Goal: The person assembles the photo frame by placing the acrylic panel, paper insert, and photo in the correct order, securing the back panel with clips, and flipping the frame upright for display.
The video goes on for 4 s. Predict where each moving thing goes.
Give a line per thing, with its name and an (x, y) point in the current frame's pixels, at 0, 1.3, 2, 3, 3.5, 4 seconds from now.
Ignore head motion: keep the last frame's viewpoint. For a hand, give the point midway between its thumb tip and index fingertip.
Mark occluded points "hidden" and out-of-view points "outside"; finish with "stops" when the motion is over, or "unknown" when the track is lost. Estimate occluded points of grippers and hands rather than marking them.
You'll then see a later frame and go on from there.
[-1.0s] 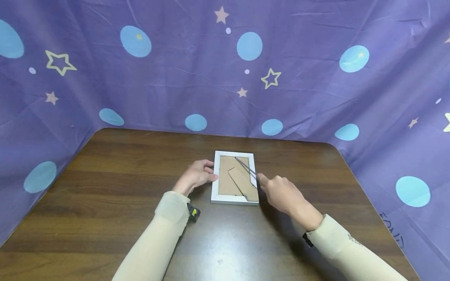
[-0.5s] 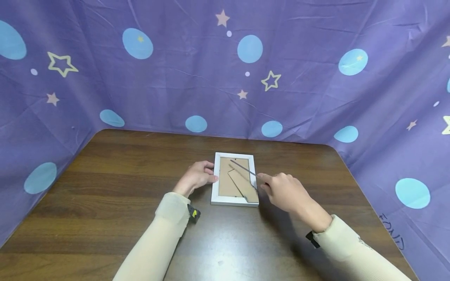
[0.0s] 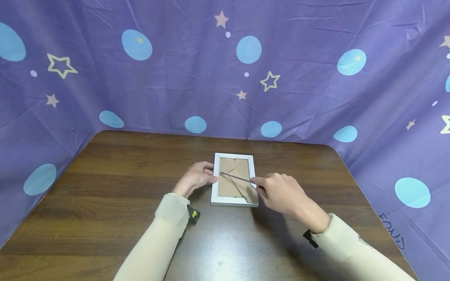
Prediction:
screwdriver with black and yellow handle: (247, 181) (241, 177) (240, 176) (235, 176) (228, 172) (227, 171)
right hand: (249, 185) (248, 178) (249, 179) (247, 181) (240, 176) (238, 172)

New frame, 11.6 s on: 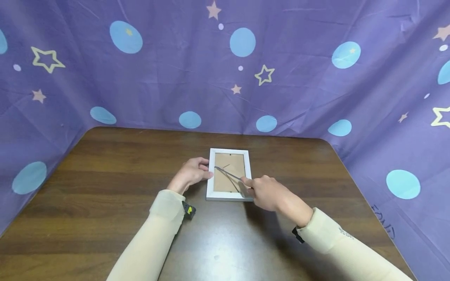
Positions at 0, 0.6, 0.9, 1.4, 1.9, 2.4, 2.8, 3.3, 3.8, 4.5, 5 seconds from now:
screwdriver with black and yellow handle: (238, 179) (240, 177) (246, 177) (262, 181) (267, 187) (267, 188) (266, 189) (266, 188) (265, 185) stops
right hand: (240, 184) (241, 183) (246, 179) (267, 186) (275, 190) (273, 192) (272, 192) (270, 191) stops

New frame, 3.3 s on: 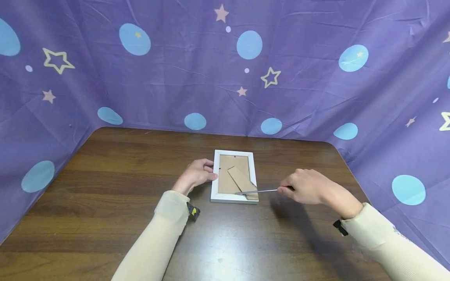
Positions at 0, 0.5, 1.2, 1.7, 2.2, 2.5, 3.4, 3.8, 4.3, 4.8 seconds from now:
right hand: (275, 193) (278, 191) (276, 189) (276, 191) (276, 192) (275, 193) (278, 197) (280, 201) (281, 200) (280, 192)

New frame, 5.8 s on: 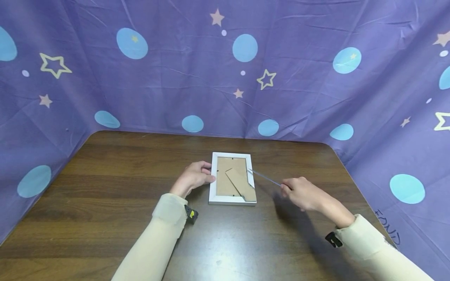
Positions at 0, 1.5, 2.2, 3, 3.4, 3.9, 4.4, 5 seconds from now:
screwdriver with black and yellow handle: (276, 183) (271, 184) (270, 183) (267, 181) (265, 181) (262, 180) (261, 180) (266, 179)

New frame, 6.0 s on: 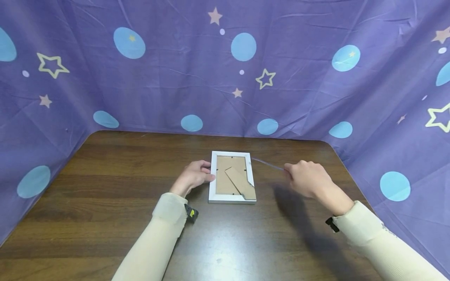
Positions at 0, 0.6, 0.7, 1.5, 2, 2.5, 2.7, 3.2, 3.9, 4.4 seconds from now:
screwdriver with black and yellow handle: (279, 168) (288, 164) (288, 162) (283, 153) (281, 157) (282, 158) (282, 159) (282, 158) (292, 161) (292, 161)
left hand: (207, 171) (208, 173) (208, 173) (209, 171) (209, 172) (209, 173) (209, 173) (209, 173) (208, 177) (209, 181)
right hand: (284, 175) (292, 170) (293, 168) (283, 157) (280, 159) (281, 160) (281, 161) (280, 158) (263, 163) (252, 169)

